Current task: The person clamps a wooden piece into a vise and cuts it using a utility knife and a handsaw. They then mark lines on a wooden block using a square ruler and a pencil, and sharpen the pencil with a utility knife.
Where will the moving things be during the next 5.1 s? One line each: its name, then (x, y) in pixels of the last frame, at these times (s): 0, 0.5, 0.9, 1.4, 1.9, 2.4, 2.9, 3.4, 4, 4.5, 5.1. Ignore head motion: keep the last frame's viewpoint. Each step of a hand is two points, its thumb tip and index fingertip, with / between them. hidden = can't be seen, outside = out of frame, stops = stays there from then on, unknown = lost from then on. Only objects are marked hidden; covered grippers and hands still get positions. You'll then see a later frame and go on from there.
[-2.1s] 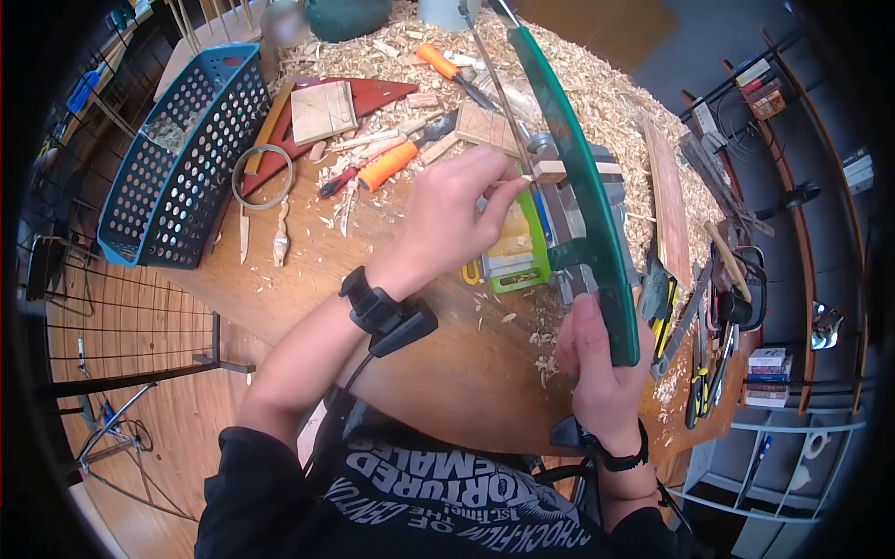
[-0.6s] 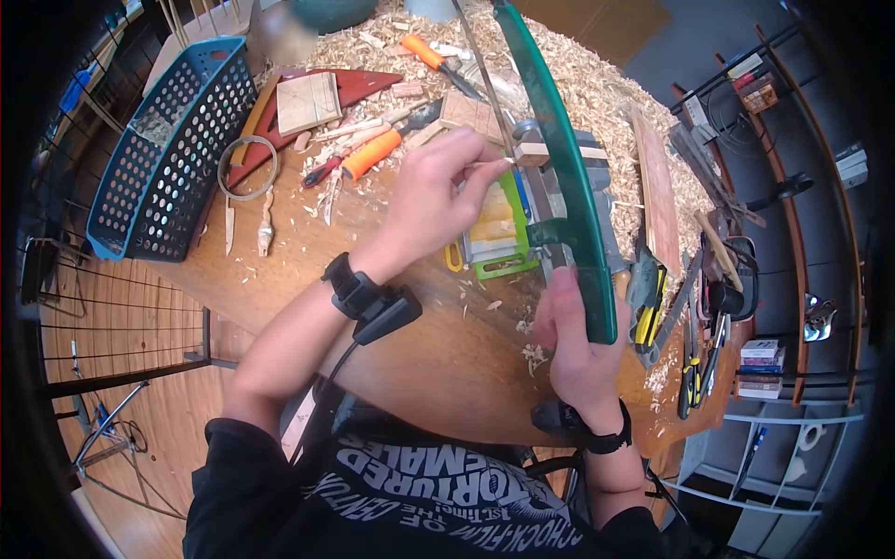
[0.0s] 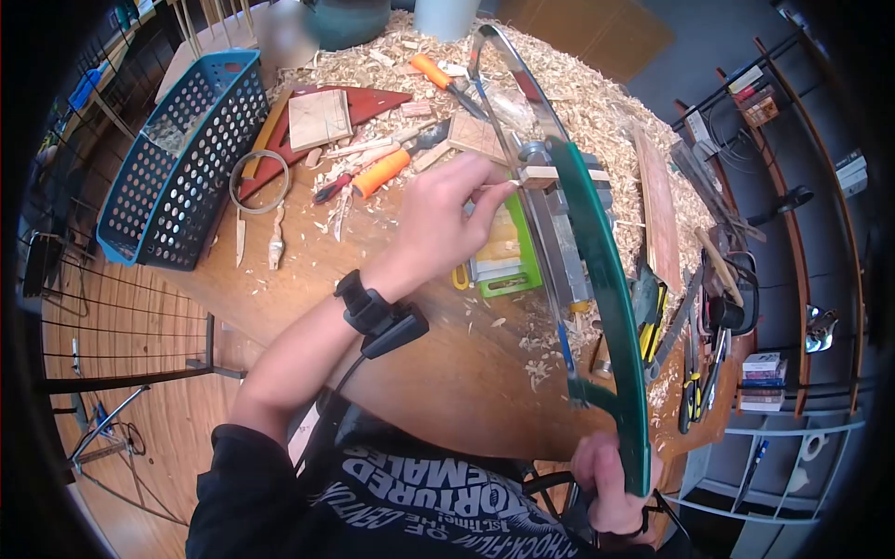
green hacksaw: (601, 252) (576, 218) (562, 175) (593, 242) (587, 235) (564, 163) (590, 255) (575, 219) (567, 184) (600, 268) (561, 216)
right hand: (610, 448)/(591, 445) (561, 385)/(558, 400) (548, 307)/(544, 328) (598, 441)/(589, 450) (583, 426)/(576, 440) (549, 303)/(543, 327) (586, 454)/(576, 473) (562, 386)/(555, 411) (557, 340)/(550, 367) (606, 457)/(589, 476) (546, 375)/(546, 393)

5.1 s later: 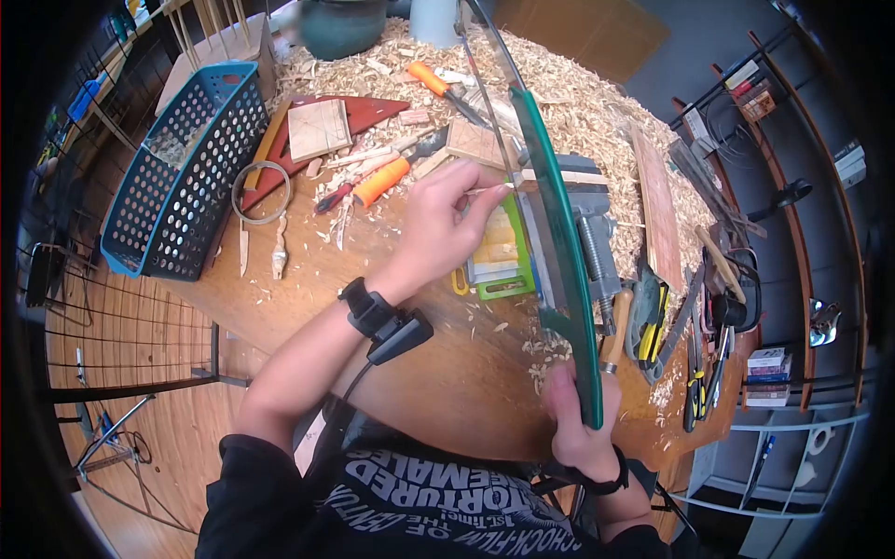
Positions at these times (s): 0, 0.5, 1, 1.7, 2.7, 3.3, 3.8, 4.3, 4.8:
green hacksaw: (559, 221) (570, 204) (572, 213) (589, 231) (741, 248) (742, 258) (753, 286) (728, 331) (697, 301)
left hand: (501, 190)/(493, 190) (496, 191)/(486, 191) (466, 160)/(459, 158) (485, 182)/(482, 172) (499, 197)/(494, 192) (499, 200)/(495, 193) (486, 183)/(481, 179) (487, 177)/(481, 164) (488, 180)/(481, 163)
right hand: (548, 378)/(549, 396) (558, 371)/(552, 395) (571, 381)/(559, 406) (590, 414)/(580, 431) (705, 433)/(685, 448) (716, 417)/(700, 424) (732, 403)/(716, 421) (709, 401)/(708, 409) (687, 386)/(693, 386)

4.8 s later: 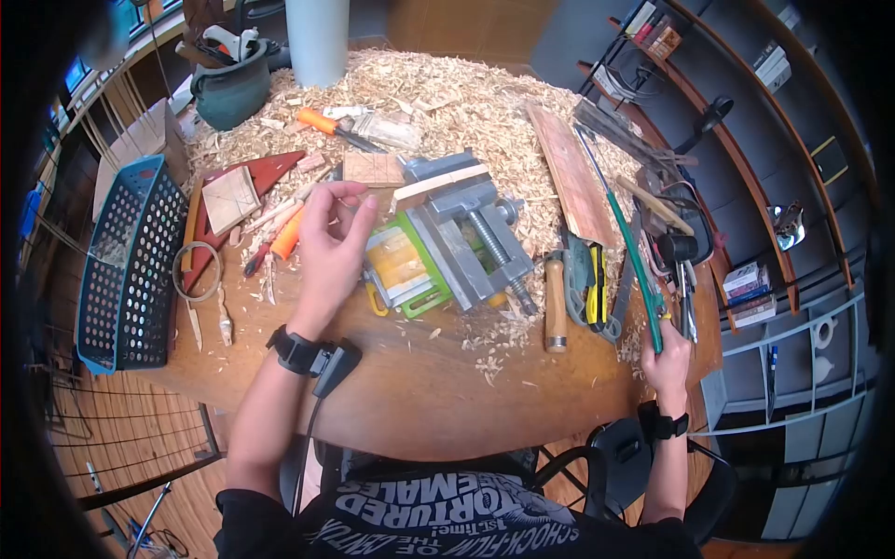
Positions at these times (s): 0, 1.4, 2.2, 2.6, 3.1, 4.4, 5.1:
green hacksaw: (632, 249) (622, 261) (609, 254) stops
pencil-marked wooden strip: (441, 180) (441, 180) (441, 180) (443, 183) (443, 182) (442, 182) (405, 185)
left hand: (372, 205)/(364, 191) (399, 220)/(394, 192) (403, 232)/(396, 193) (400, 222)/(396, 194) (401, 220)/(396, 196) (401, 220)/(398, 195) (367, 209)/(360, 184)
right hand: (650, 333)/(656, 331) (622, 339)/(645, 314) (507, 319)/(520, 317) (491, 321)/(538, 330) (498, 317)/(538, 321) (548, 309)/(541, 289) (506, 352)/(499, 338)

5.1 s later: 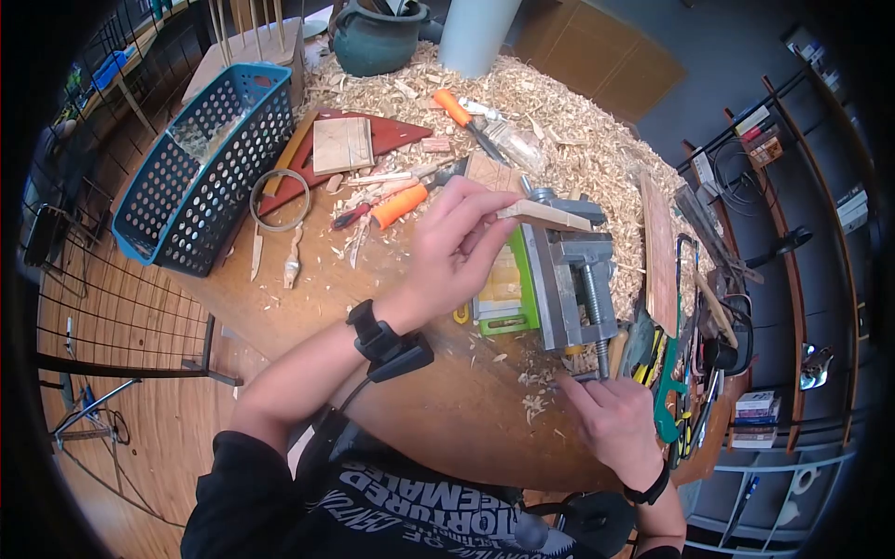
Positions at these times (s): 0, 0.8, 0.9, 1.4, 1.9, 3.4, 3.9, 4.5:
pencil-marked wooden strip: (547, 215) (572, 268) (574, 273) (575, 291) (581, 300) (531, 338) (540, 320) (550, 326)
gray vise with green and yellow base: (564, 279) (560, 275) (559, 272) (549, 221) stops
left hand: (509, 224)/(515, 198) (499, 295)/(542, 301) (498, 295)/(540, 311) (500, 304)/(541, 323) (511, 319)/(565, 308) (523, 300)/(533, 294) (520, 305)/(536, 277) (520, 308)/(535, 273)
right hand: (566, 400)/(568, 386) (566, 349)/(614, 323) (565, 349)/(612, 322) (560, 284)/(599, 272) (639, 302)/(585, 311) (540, 367)/(531, 354) (544, 361)/(553, 335) (545, 360)/(567, 336)

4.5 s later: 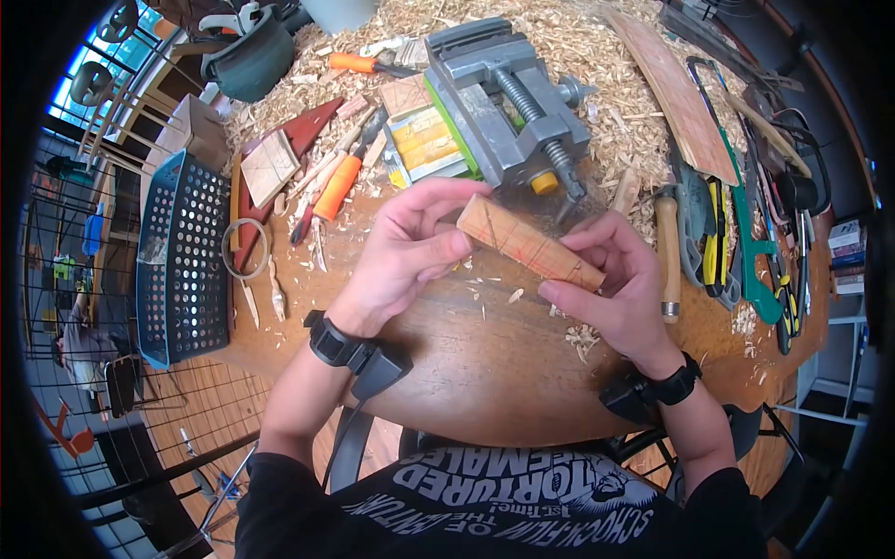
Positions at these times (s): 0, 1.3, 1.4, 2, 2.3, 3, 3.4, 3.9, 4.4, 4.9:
left hand: (467, 242)/(480, 184) (483, 241)/(490, 199) (483, 239)/(490, 198) (481, 253)/(482, 209) (488, 256)/(485, 222) (490, 254)/(480, 190) (494, 268)/(486, 201) (476, 257)/(482, 208) (474, 259)/(483, 212) (478, 258)/(476, 201)
right hand: (547, 291)/(567, 245) (546, 280)/(563, 248) (545, 279)/(558, 248) (553, 270)/(564, 241) (553, 274)/(566, 245) (555, 279)/(579, 267) (556, 277)/(582, 267) (554, 282)/(585, 246) (554, 279)/(588, 239) (559, 269)/(597, 244)

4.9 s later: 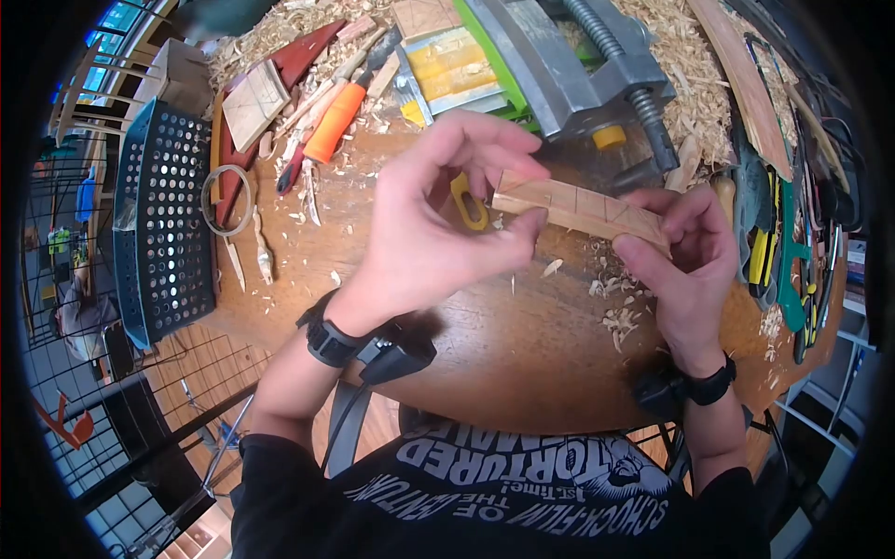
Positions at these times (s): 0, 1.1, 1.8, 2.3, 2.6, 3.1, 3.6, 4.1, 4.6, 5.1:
pencil-marked wooden strip: (582, 211) (581, 212) (595, 212) (590, 219) (591, 221) (583, 201) (580, 205) (569, 219) (566, 226) (584, 274)
left hand: (519, 224)/(523, 149) (521, 231)/(518, 155) (535, 237)/(523, 176) (547, 237)/(524, 150) (551, 238)/(529, 148) (533, 201)/(510, 125) (532, 199)/(508, 124) (520, 206)/(504, 129) (525, 207)/(511, 145) (571, 250)/(567, 200)
right hand: (618, 250)/(666, 226) (618, 256)/(672, 220) (652, 240)/(691, 213) (660, 230)/(686, 226) (662, 222)/(684, 227) (668, 209)/(667, 217) (658, 231)/(651, 221) (625, 270)/(627, 234) (604, 278)/(605, 246) (593, 272)/(595, 260)

